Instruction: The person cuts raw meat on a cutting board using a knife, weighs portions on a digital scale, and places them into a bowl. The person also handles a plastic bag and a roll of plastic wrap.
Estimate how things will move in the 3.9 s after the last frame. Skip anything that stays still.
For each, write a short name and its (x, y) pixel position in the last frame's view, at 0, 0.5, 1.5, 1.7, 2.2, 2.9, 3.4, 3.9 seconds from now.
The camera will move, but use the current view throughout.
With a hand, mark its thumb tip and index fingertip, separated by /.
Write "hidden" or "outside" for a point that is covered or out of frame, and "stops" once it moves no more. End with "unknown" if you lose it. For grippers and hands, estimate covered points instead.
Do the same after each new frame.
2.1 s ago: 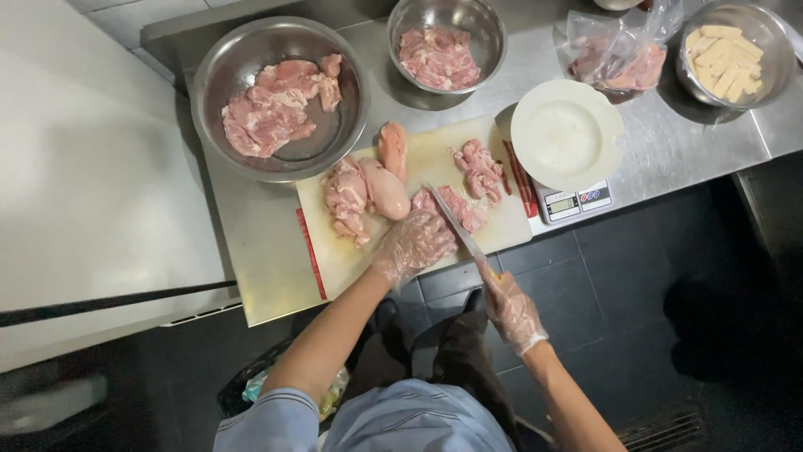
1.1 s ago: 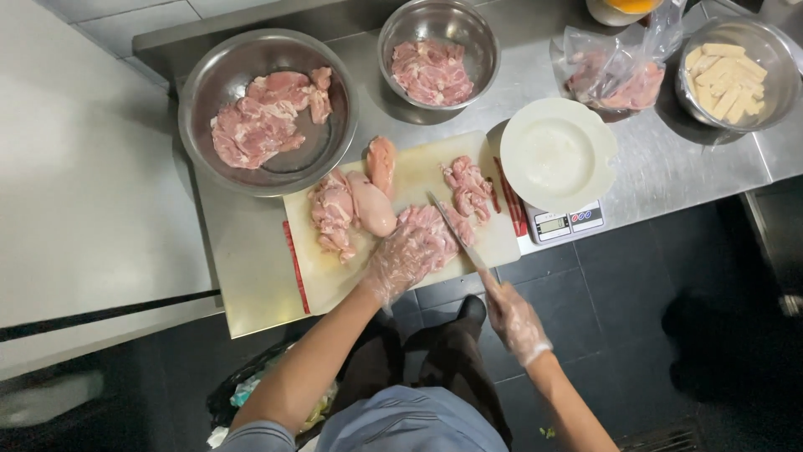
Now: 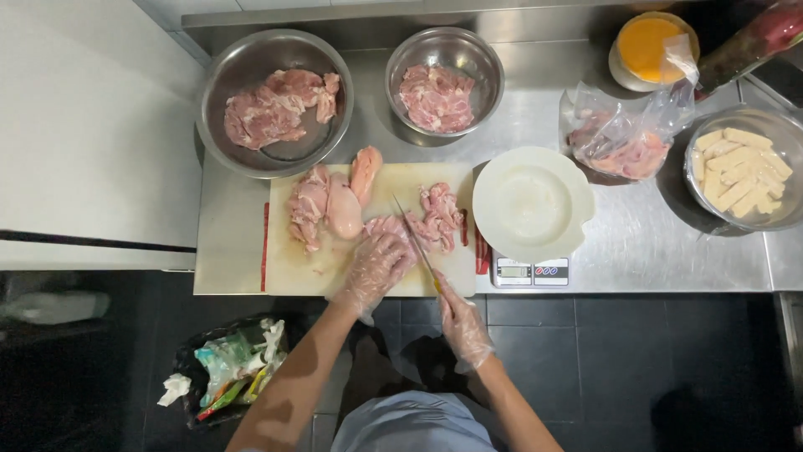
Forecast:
yellow-handled knife: (423, 252) (426, 256) (442, 245) (436, 237) (415, 225) (417, 248) stops
flat raw chicken fillet: (389, 239) (392, 242) (390, 246) (390, 243) (339, 214) (532, 205) stops
left hand: (408, 260)/(406, 257) (401, 258)/(406, 255) (383, 265)/(375, 251) (387, 245)/(376, 245) (344, 190)/(341, 185) (535, 167)/(530, 173) (461, 222)/(452, 209) (479, 219)/(468, 220)
right hand: (443, 299)/(435, 272) (442, 302)/(437, 275) (455, 288)/(448, 260) (460, 292)/(449, 263) (415, 263)/(421, 249) (558, 328)/(562, 299) (644, 281)/(639, 255) (558, 236)/(559, 249)

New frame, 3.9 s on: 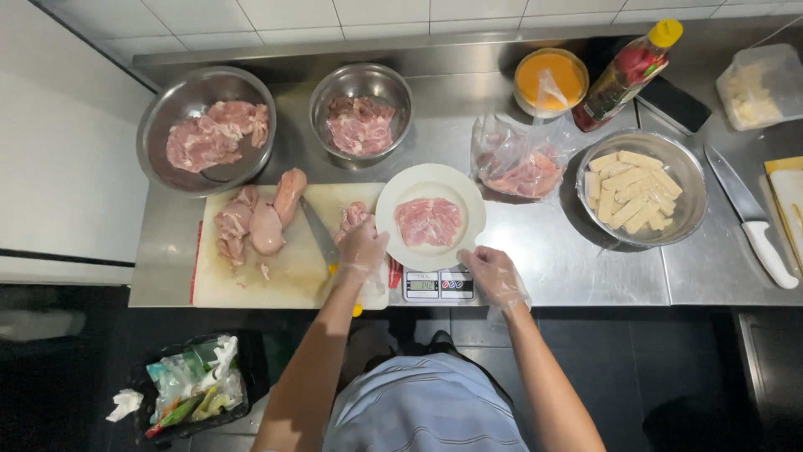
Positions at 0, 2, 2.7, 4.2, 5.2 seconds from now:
yellow-handled knife: (329, 257) (329, 257) (329, 257) (352, 266) (347, 265)
flat raw chicken fillet: (428, 222) (363, 114) (378, 116) stops
broad raw chicken fillet: (201, 143) (201, 143) (206, 140) (249, 218) (303, 242)
left hand: (386, 236)/(379, 237) (364, 99)/(367, 118) (191, 128)/(194, 134) (245, 197)/(249, 176) (268, 224)/(268, 203)
right hand: (465, 252)/(467, 265) (510, 311)/(505, 294) (265, 216)/(264, 211) (359, 305)/(367, 297) (360, 316)/(367, 299)

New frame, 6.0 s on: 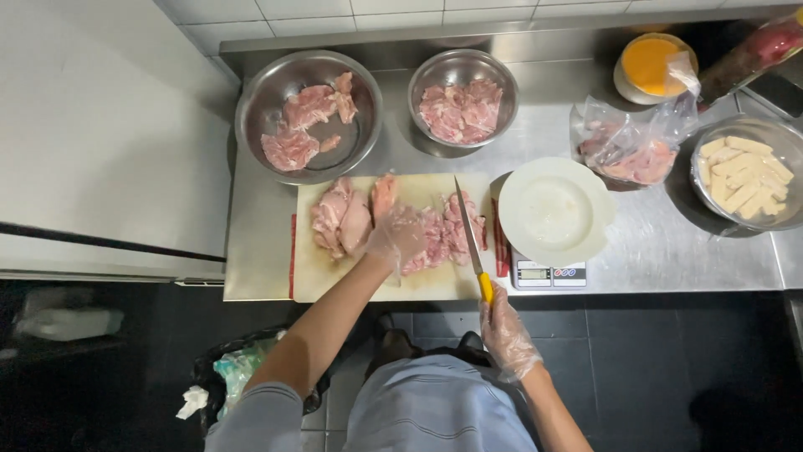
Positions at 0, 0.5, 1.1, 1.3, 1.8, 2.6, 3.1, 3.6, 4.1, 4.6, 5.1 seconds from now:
yellow-handled knife: (476, 254) (493, 260) (603, 265) (628, 291) (617, 236) (666, 298) (690, 378) (667, 331) (563, 289) (485, 263) (473, 279)
broad raw chicken fillet: (428, 240) (442, 246) (499, 210) (599, 203) (573, 215) (573, 215) (577, 217) (566, 219) (451, 231) (427, 232) (392, 241)
left hand: (410, 198)/(404, 204) (427, 229)/(423, 233) (494, 202)/(496, 214) (591, 186)/(583, 190) (519, 237)/(519, 216) (533, 230)/(537, 216) (588, 209)/(565, 184) (574, 185)/(592, 199) (434, 198)/(451, 213) (441, 237)/(419, 241) (406, 220)/(400, 226)
right hand: (482, 307)/(486, 285) (509, 309)/(507, 286) (592, 321)/(602, 300) (611, 334)/(625, 318) (618, 276)/(624, 271) (655, 335)/(650, 330) (679, 399)/(670, 396) (660, 355)/(651, 350) (563, 309)/(558, 305) (492, 294)/(489, 300) (474, 307)/(473, 310)

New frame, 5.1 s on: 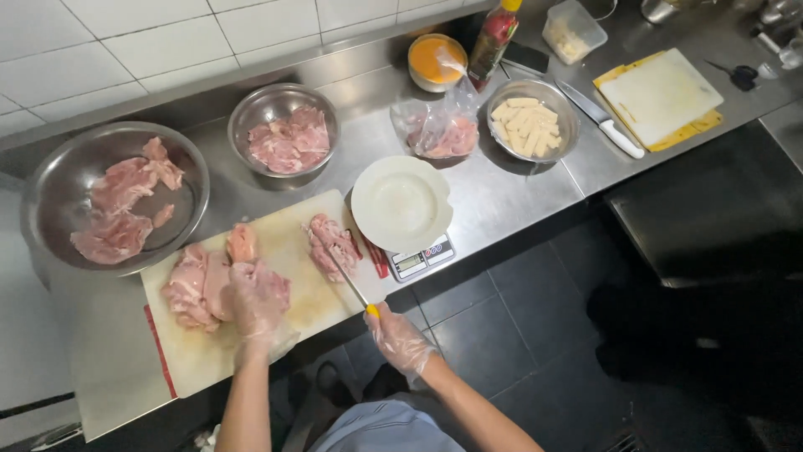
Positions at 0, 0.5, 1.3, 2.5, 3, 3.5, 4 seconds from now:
yellow-handled knife: (358, 291) (350, 301) (319, 303) (316, 297) (329, 317) (345, 302) (326, 299)
broad raw chicken fillet: (265, 289) (287, 279) (290, 277) (298, 279) (292, 278) (293, 272) (295, 280)
left hand: (270, 263)/(266, 271) (272, 252)/(291, 271) (278, 252)/(283, 253) (274, 257)/(276, 260) (282, 252)/(284, 251) (286, 246)/(298, 244) (273, 271)/(273, 266)
right hand: (367, 317)/(369, 319) (362, 336)/(370, 325) (334, 347)/(344, 324) (332, 345)/(339, 323) (344, 362)/(353, 337) (362, 361)/(353, 340) (346, 343)/(351, 317)

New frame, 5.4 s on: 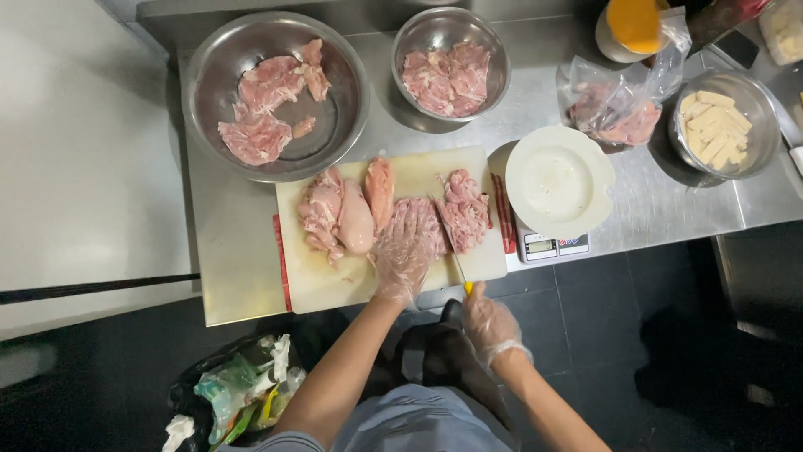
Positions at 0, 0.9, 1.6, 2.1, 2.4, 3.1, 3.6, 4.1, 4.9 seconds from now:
yellow-handled knife: (458, 264) (456, 262) (455, 217) (457, 251) (423, 228) stops
broad raw chicken fillet: (417, 226) (417, 226) (416, 230) (411, 234) (382, 226) (574, 189) (574, 189) (565, 186) (530, 117)
left hand: (429, 237)/(421, 207) (423, 245)/(418, 215) (413, 254)/(403, 224) (432, 220)/(422, 228) (402, 224)/(380, 216) (533, 183)/(526, 158) (527, 231)/(511, 212) (543, 192)/(538, 181) (540, 85)/(546, 102)
right hand: (477, 315)/(480, 292) (471, 313)/(474, 290) (475, 268)/(472, 246) (465, 284)/(474, 274) (432, 272)/(440, 242) (611, 275)/(598, 259) (649, 202)/(636, 189) (660, 201)/(645, 189) (618, 205)/(604, 188)

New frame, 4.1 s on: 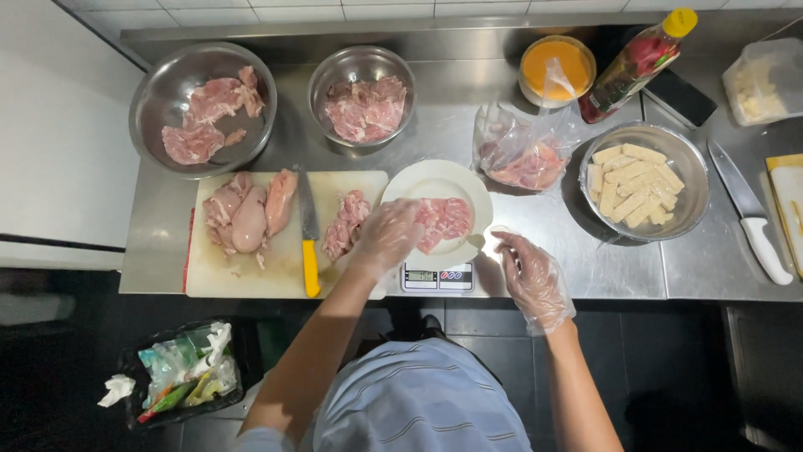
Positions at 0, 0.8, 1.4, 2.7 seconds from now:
broad raw chicken fillet: (438, 221) (359, 147) (373, 103) (364, 103)
left hand: (417, 224)/(417, 213) (372, 120)/(381, 136) (368, 125)/(384, 105) (196, 124)/(208, 128)
right hand: (506, 247)/(493, 232) (464, 244)/(455, 226) (446, 279)/(448, 257) (436, 285)/(437, 260)

